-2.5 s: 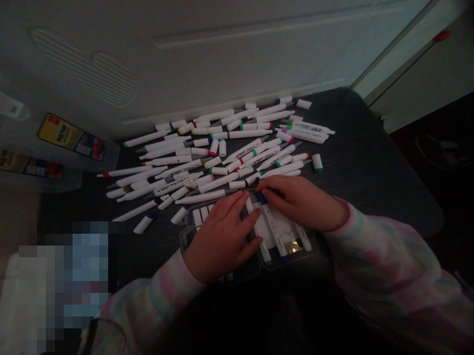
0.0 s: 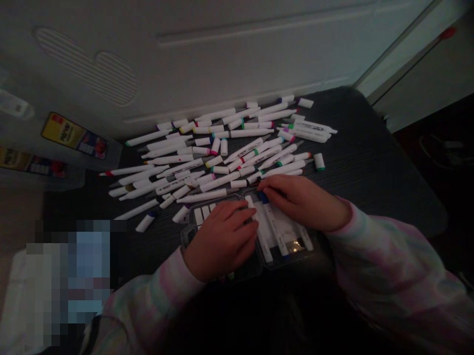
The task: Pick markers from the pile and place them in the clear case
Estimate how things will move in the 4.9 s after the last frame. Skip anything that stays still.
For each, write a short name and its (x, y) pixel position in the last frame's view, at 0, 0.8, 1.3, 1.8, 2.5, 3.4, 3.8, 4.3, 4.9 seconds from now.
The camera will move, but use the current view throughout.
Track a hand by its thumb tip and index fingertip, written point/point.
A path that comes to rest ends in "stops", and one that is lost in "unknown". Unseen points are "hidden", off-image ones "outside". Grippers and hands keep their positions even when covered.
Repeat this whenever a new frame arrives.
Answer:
left hand: (253, 237)/(258, 228) (266, 255)/(275, 228) (264, 254)/(274, 227) (261, 252)/(273, 227) (258, 250)/(273, 227) stops
right hand: (267, 192)/(257, 193) (270, 190)/(258, 192) (296, 153)/(292, 150) (269, 189)/(256, 188) (308, 142)/(299, 139) (315, 142)/(310, 136) (314, 144)/(309, 137) (315, 146)/(312, 137) (318, 141)/(316, 133)

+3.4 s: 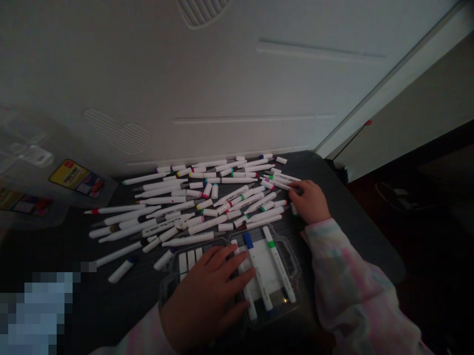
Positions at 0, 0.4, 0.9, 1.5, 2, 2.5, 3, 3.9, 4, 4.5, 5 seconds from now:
right hand: (292, 191)/(288, 186) (291, 193)/(287, 186) (292, 194)/(290, 187) (294, 192)/(292, 185) (291, 191)/(293, 184) (289, 191)/(291, 183) (289, 185)/(288, 179) (284, 190)/(299, 199) (284, 189)/(298, 199) (279, 193)/(290, 195) (279, 196)/(282, 190)

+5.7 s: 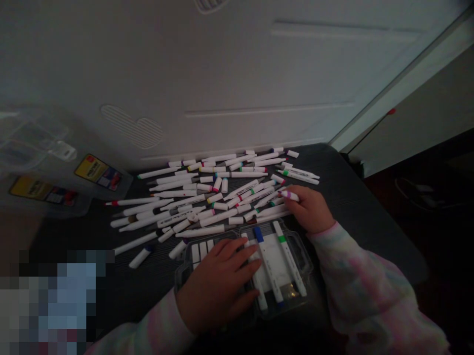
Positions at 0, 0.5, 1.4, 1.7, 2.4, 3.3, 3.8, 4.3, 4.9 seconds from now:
white marker with purple band: (295, 197) (291, 198) (325, 182) (316, 182) (315, 184) stops
white cap with green rim: (306, 204) (306, 204) (306, 204) (306, 204) (305, 202) (291, 195) stops
right hand: (285, 197)/(279, 198) (283, 198)/(275, 193) (312, 179)/(305, 180) (307, 182)/(301, 186) (303, 181)/(297, 182) stops

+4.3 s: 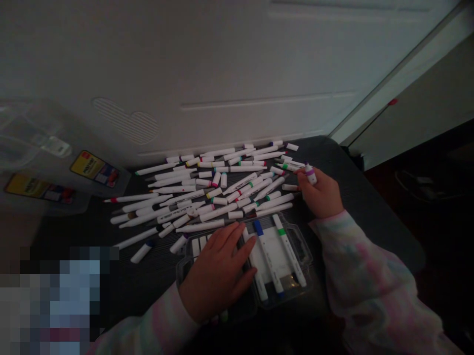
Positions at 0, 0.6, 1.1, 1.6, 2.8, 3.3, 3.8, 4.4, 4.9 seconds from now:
white marker with purple band: (312, 177) (311, 177) (311, 178) (306, 179) (306, 180) (305, 181) (304, 180) (304, 181) (299, 181)
left hand: (252, 269)/(256, 240) (252, 271)/(255, 242) (251, 269)/(255, 240) (247, 264)/(253, 241) (169, 175)/(172, 176) (169, 174)/(172, 176) (184, 174)/(182, 170) (187, 176)/(183, 171) (189, 158)/(192, 154)
right hand: (300, 175)/(295, 177) (299, 176)/(295, 177) (299, 176)/(293, 177) (296, 178)/(291, 179) (294, 177)/(289, 178) (293, 178)/(288, 179) (293, 178)/(287, 178) (292, 179)/(287, 179) (291, 178)/(282, 174)

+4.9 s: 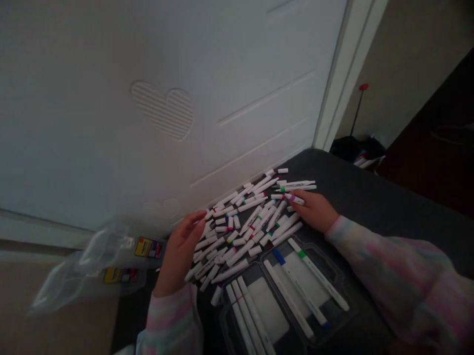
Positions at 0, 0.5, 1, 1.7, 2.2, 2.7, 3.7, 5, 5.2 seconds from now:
white cap with light blue rim: hidden hidden hidden hidden (265, 196) (240, 203) (239, 211) stops
left hand: (202, 220)/(205, 213) (244, 184)/(244, 179) (255, 191)/(252, 188) (270, 204)/(269, 202) (267, 200)/(266, 196) (242, 207)/(242, 204) (242, 215)/(243, 208) stops

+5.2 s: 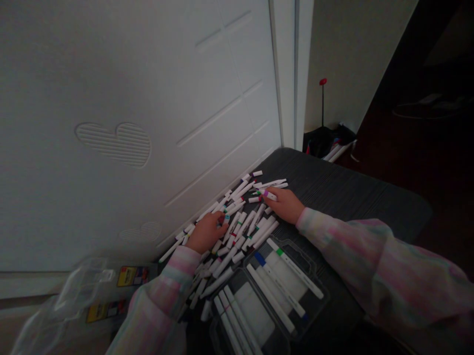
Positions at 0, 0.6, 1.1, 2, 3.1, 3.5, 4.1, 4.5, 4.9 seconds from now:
white cap with pink rim: hidden hidden (215, 235) (215, 235) (215, 235) (218, 231) (231, 238) stops
left hand: (226, 225)/(226, 222) (221, 222)/(223, 220) (205, 221)/(207, 221) (205, 233)/(207, 231) (207, 233)/(211, 234) (216, 234)/(217, 234) (228, 242)/(227, 244) stops

